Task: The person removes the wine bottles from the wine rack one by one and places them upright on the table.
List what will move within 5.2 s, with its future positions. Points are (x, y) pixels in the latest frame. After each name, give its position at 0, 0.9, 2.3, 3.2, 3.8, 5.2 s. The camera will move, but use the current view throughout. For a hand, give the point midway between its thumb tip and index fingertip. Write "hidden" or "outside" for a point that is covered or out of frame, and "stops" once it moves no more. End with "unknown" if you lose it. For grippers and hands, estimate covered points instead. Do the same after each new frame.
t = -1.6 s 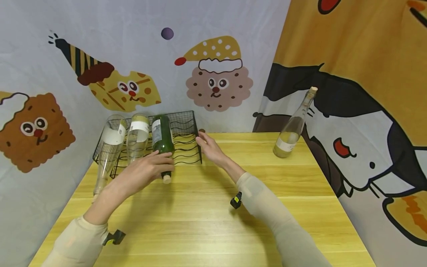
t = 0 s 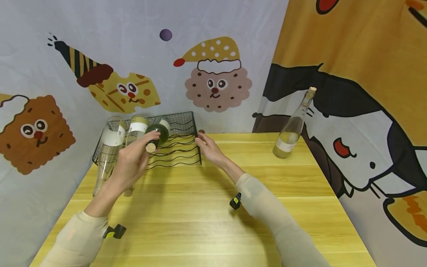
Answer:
green wine bottle: (158, 133) (152, 131) (162, 157) (180, 177) (185, 185) (187, 185)
left hand: (154, 140) (146, 133) (143, 146) (174, 162) (182, 169) (187, 161)

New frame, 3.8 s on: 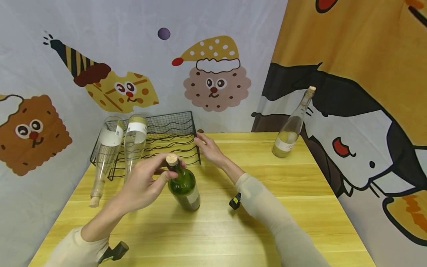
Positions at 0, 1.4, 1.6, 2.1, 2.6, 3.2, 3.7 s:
left hand: (181, 169) (186, 161) (186, 161) (183, 158) (158, 141) (124, 122) (100, 122)

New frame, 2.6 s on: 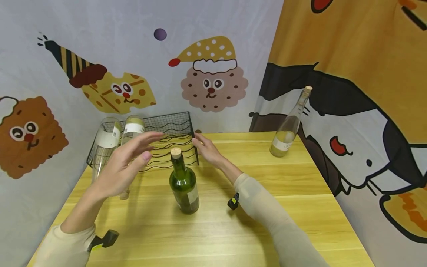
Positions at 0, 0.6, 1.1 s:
left hand: (155, 142) (120, 123) (97, 123)

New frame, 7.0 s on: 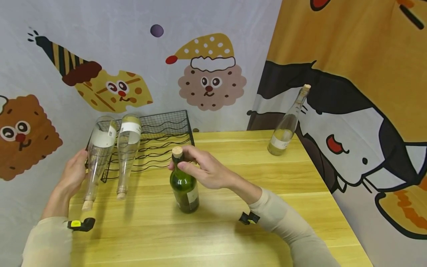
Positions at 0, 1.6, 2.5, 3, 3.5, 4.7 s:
green wine bottle: (184, 185) (249, 138) (262, 129) (265, 129) stops
right hand: (176, 162) (255, 105) (272, 97) (274, 97) (277, 98) (284, 95)

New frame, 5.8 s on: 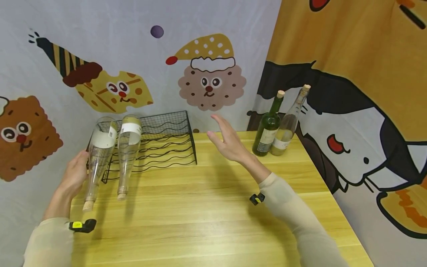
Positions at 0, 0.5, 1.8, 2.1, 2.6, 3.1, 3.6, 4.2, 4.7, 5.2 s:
left hand: (82, 150) (82, 150) (82, 150) (82, 148) (78, 143) (85, 142) (105, 147) (117, 163) (121, 172) (126, 179)
right hand: (211, 122) (197, 129) (193, 134) stops

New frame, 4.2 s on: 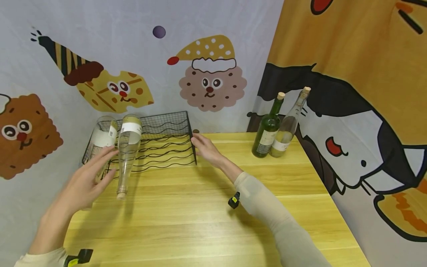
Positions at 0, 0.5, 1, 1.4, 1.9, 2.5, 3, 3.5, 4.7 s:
clear bottle with white label: (128, 148) (128, 148) (128, 148) (129, 147) (130, 147) (132, 146) (130, 140) (128, 136) (127, 135)
left hand: (117, 162) (121, 172) (125, 179) (130, 179) (132, 181) (136, 177) (128, 160) (123, 150) (115, 137)

